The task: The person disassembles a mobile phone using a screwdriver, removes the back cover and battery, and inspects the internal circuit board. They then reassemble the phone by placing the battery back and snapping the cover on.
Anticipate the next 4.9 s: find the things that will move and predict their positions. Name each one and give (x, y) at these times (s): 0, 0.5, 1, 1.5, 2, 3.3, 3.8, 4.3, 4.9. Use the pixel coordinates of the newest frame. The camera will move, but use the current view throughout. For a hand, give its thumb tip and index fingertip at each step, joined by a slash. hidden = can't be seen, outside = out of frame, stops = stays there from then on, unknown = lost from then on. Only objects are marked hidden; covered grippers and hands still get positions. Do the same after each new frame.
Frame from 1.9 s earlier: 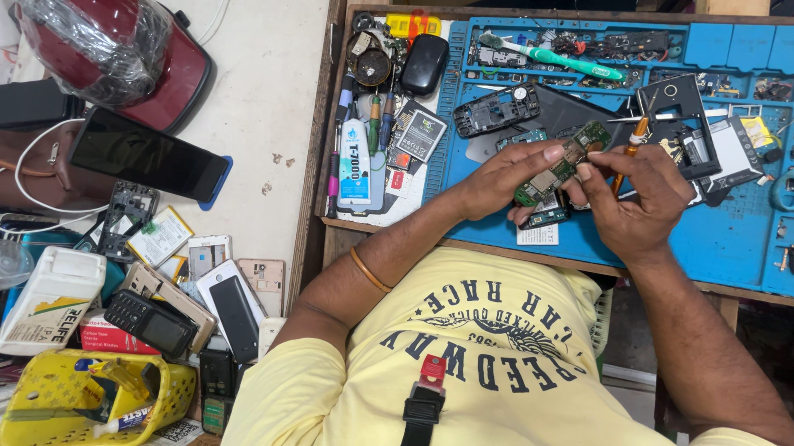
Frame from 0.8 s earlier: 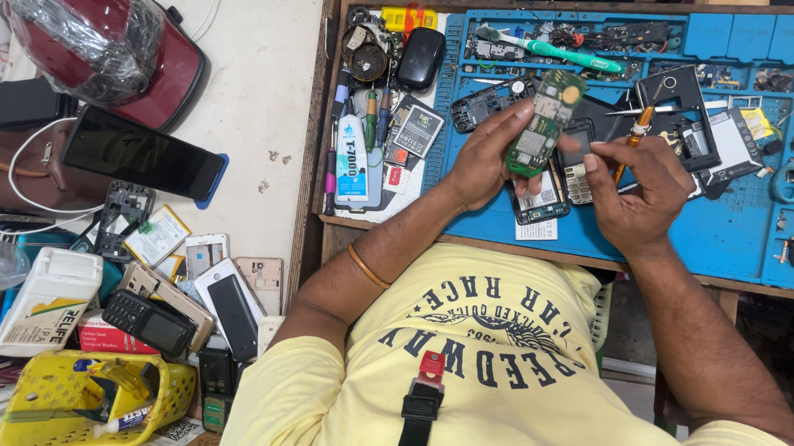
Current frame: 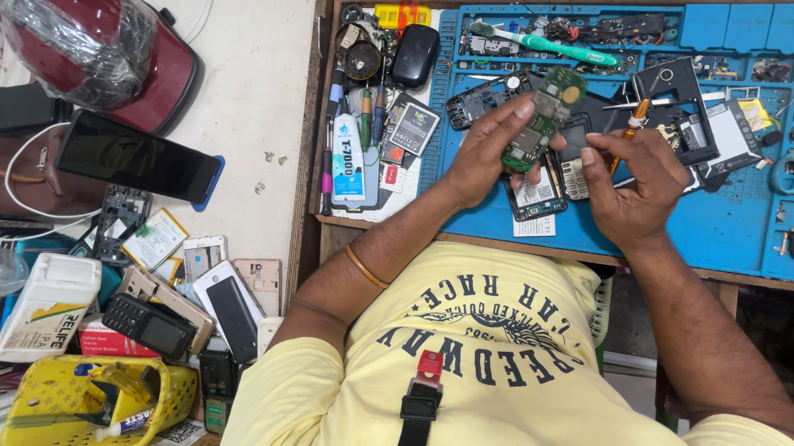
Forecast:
green phone circuit board: (543, 120) (568, 155) (572, 150) (567, 162) (567, 159) (525, 107) (525, 115) (526, 115) (522, 102)
orange precision screwdriver: (630, 129) (634, 144) (625, 142) (643, 143) (641, 124) (601, 131) (595, 143) (601, 143) (602, 147)
left hand: (521, 112)/(553, 94) (556, 154)/(579, 131) (561, 167)/(581, 132) (558, 159)/(585, 136) (555, 154)/(581, 129) (524, 105)/(532, 90) (525, 109)/(531, 95) (527, 110)/(533, 95) (524, 105)/(523, 91)
right hand: (586, 150)/(595, 143) (590, 160)/(602, 151) (585, 163)/(598, 148) (604, 152)/(614, 144) (602, 147)/(610, 137) (572, 162)/(573, 141) (568, 167)/(567, 152) (572, 165)/(573, 150) (576, 164)/(577, 153)

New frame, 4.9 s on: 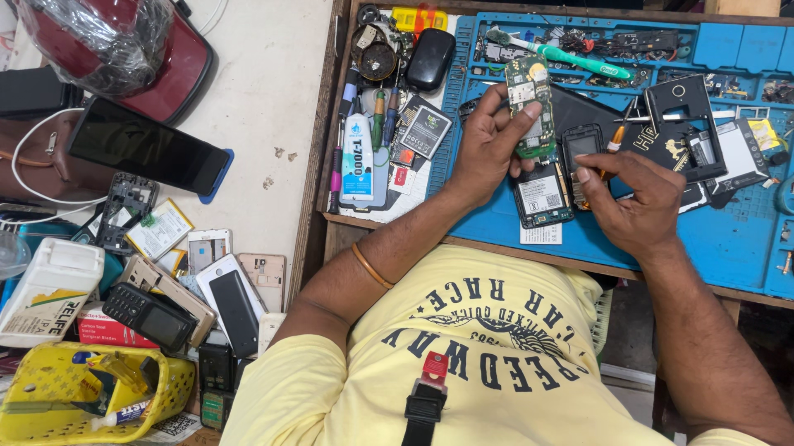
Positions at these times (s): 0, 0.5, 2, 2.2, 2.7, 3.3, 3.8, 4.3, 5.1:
green phone circuit board: (531, 107) (533, 92) (541, 92) (543, 96) (541, 98) (542, 98) (543, 95) (549, 105) (549, 114)
orange precision screwdriver: (610, 154) (636, 151) (637, 157) (617, 171) (625, 170) (641, 157) (618, 167) (626, 161) (616, 167)
left hand: (533, 110)/(532, 95) (541, 122)/(530, 82) (552, 140)/(539, 96) (553, 143)/(541, 99) (552, 144)/(541, 101) (552, 145)/(540, 97) (556, 145)/(542, 96) (553, 139)/(545, 96) (546, 125)/(552, 111)
right hand: (583, 170)/(585, 158) (607, 178)/(634, 138) (633, 161)/(617, 142) (623, 168)/(609, 147) (631, 165)/(613, 148) (639, 160)/(623, 141) (626, 166)/(613, 145) (626, 161)/(613, 143) (616, 167)/(604, 147)

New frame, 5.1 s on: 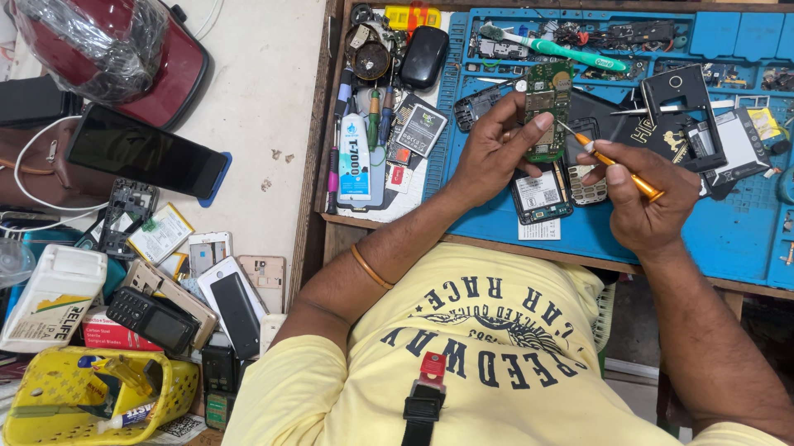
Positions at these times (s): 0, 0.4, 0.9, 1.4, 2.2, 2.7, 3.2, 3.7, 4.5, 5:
green phone circuit board: (546, 111) (542, 109) (555, 117) (554, 117) (555, 118) (555, 120) (558, 121) (555, 120) (559, 111) (563, 113)
orange precision screwdriver: (613, 164) (607, 171) (613, 162) (600, 170) (601, 168) (606, 166) (594, 173) (590, 174) (599, 162) (597, 164)
left hand: (542, 123)/(549, 108) (536, 119)/(544, 100) (546, 130)/(556, 97) (546, 127)/(557, 99) (533, 114)/(559, 96) (526, 103)/(559, 110) (528, 105)/(563, 106) (535, 111)/(562, 103) (553, 136)/(558, 102) (554, 138)/(559, 98)
right hand: (612, 164)/(600, 143) (605, 167)/(591, 151) (610, 165)/(599, 143) (597, 169)/(587, 149) (598, 170)/(588, 150) (604, 167)/(596, 145) (591, 174)/(583, 154) (590, 172)/(581, 152) (592, 166)/(587, 145) (594, 165)/(589, 144)

